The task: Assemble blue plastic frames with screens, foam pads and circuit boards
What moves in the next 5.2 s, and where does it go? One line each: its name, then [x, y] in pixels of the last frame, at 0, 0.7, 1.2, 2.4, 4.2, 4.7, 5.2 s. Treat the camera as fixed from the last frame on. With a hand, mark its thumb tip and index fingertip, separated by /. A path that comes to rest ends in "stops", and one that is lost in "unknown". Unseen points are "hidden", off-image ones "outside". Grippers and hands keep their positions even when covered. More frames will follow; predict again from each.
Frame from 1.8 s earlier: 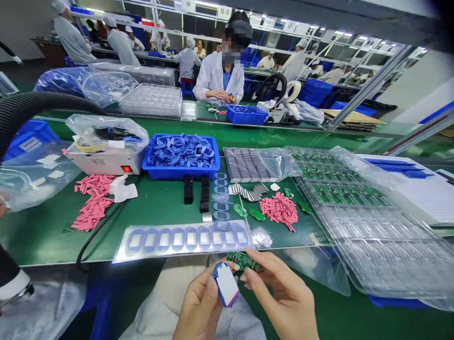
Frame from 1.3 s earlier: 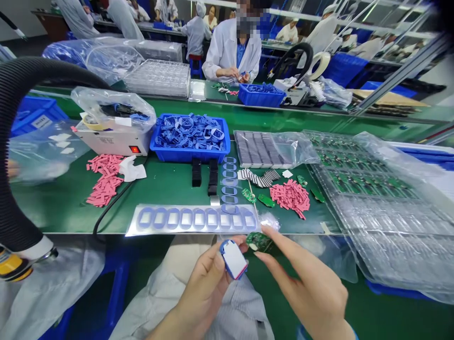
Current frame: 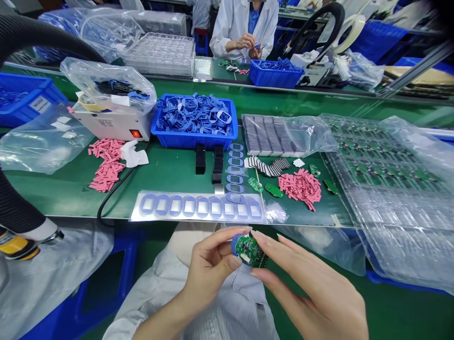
blue frame with white backing: [240, 247] [249, 236] [256, 244] [257, 242] [266, 108] hidden hidden
green circuit board: [250, 251] [250, 243] [256, 249] [257, 245] [266, 106] hidden hidden
left hand: [243, 255]/[245, 232] [249, 251]/[246, 229] [253, 246]/[253, 234] [257, 263]/[252, 225] unknown
right hand: [262, 266]/[255, 243] [265, 258]/[256, 240] [263, 248]/[255, 242] [264, 246]/[261, 225] [265, 114]/[265, 113] [262, 116]/[265, 114] [219, 169]/[226, 168]

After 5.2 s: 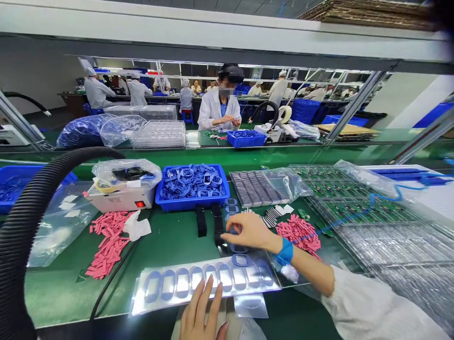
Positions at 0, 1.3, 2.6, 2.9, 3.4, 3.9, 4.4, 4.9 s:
dark rectangular screen: [233, 230] outside outside [254, 329] [259, 338] outside outside outside
right hand: [222, 230]/[228, 227] outside outside [299, 275]/[301, 279] [299, 321]/[288, 291] outside outside outside

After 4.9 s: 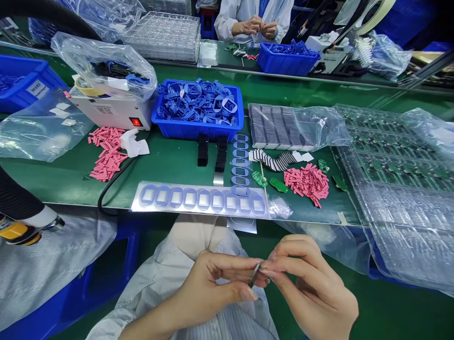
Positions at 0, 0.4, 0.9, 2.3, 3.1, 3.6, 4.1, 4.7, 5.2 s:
dark rectangular screen: [255, 274] [259, 276] [241, 240] [285, 193] [284, 194] [285, 194] [268, 214] [257, 252] [244, 258]
blue plastic frame: hidden hidden hidden hidden hidden [248, 135] [257, 239] [237, 260] [238, 258]
left hand: [262, 298]/[267, 263] [271, 302]/[272, 263] [246, 246]/[249, 230] [233, 197]/[237, 165] [213, 105]/[210, 104] [261, 144]/[232, 134] [271, 257]/[247, 228] [224, 257]/[248, 257] [224, 252]/[251, 240]
right hand: [269, 261]/[265, 268] [270, 260]/[268, 270] [299, 227]/[297, 232] [291, 193]/[287, 188] [287, 188]/[284, 183] [289, 188]/[286, 183] [277, 217]/[275, 207] [261, 266]/[258, 239] [257, 270]/[252, 244]

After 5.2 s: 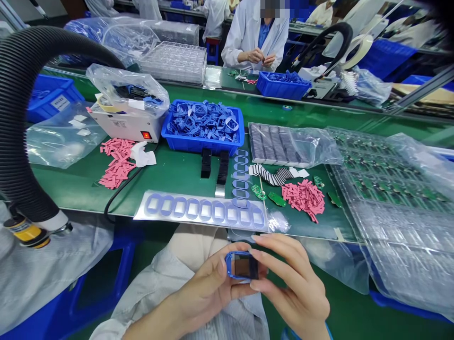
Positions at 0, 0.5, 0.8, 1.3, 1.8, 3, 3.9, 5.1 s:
dark rectangular screen: [245, 266] [258, 267] [246, 268] [247, 265] [250, 268] [248, 256] [227, 250] [234, 251]
blue plastic frame: [240, 265] [242, 264] [244, 267] [247, 265] [250, 268] [248, 256] [227, 250] [234, 251]
left hand: [227, 259]/[252, 249] [228, 255]/[252, 248] [232, 259]/[257, 250] [233, 256]/[258, 249] [237, 257]/[258, 252] [242, 258]/[249, 243] [223, 244]/[228, 234] [230, 246]/[239, 238]
right hand: [258, 278]/[253, 253] [263, 280]/[262, 252] [256, 286]/[254, 248] [258, 274]/[256, 249] [261, 281]/[264, 276] [258, 278]/[256, 253] unknown

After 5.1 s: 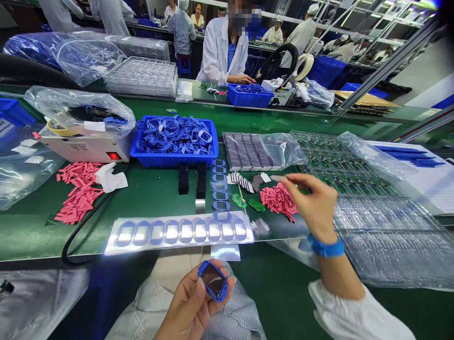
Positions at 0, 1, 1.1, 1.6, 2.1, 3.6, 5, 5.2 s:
dark rectangular screen: [214, 280] [229, 337] [229, 336] [223, 328] outside [236, 331] [224, 324] [219, 325]
blue plastic frame: [214, 280] [229, 338] [229, 337] [223, 331] outside [236, 332] [224, 326] [219, 327]
white pad with black edge: [277, 178] [238, 299] [237, 298] [239, 297] [247, 312] [249, 309] [238, 291] [234, 293]
left hand: [208, 276]/[219, 262] outside/[241, 323] [221, 338]/[242, 323] [208, 314]/[232, 313] [216, 331]/[247, 332] [220, 316]/[251, 326] [207, 312]/[236, 310] [203, 311]/[232, 307]
right hand: [280, 181]/[280, 180] [233, 314]/[228, 288] [231, 316]/[228, 290] [240, 323]/[223, 291] [252, 337]/[244, 309] [268, 323]/[241, 297] [272, 238]/[279, 254] [271, 249]/[280, 266]

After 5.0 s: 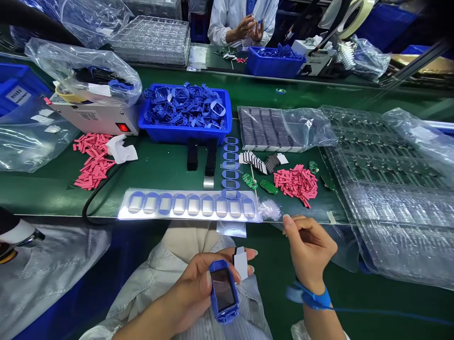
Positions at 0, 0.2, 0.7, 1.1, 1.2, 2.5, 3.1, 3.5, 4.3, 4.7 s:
dark rectangular screen: [223, 290] [218, 290] [201, 299] [186, 295] [179, 291] outside [35, 293] [72, 274] [76, 257] [74, 305]
blue plastic frame: [223, 292] [218, 292] [201, 302] [186, 297] [179, 293] outside [35, 293] [72, 274] [76, 257] [74, 306]
white pad with black edge: [240, 263] [236, 264] [224, 270] [209, 266] [202, 263] [95, 293] [78, 255] [79, 246] [93, 265] [128, 274]
left hand: [207, 278]/[237, 280] [203, 276]/[233, 277] [184, 283]/[219, 289] [169, 283]/[203, 281] [162, 280]/[198, 278] outside [24, 293]/[46, 279] [68, 264]/[76, 262] [76, 252]/[83, 247] [46, 308]/[94, 280]
right hand: [282, 219]/[288, 235] [280, 229]/[287, 246] [305, 263]/[306, 280] [280, 260]/[282, 272] [273, 261]/[274, 272] [97, 293]/[83, 277] [79, 253]/[70, 258] [78, 244]/[71, 246] [92, 270]/[88, 265] [144, 259]/[119, 266]

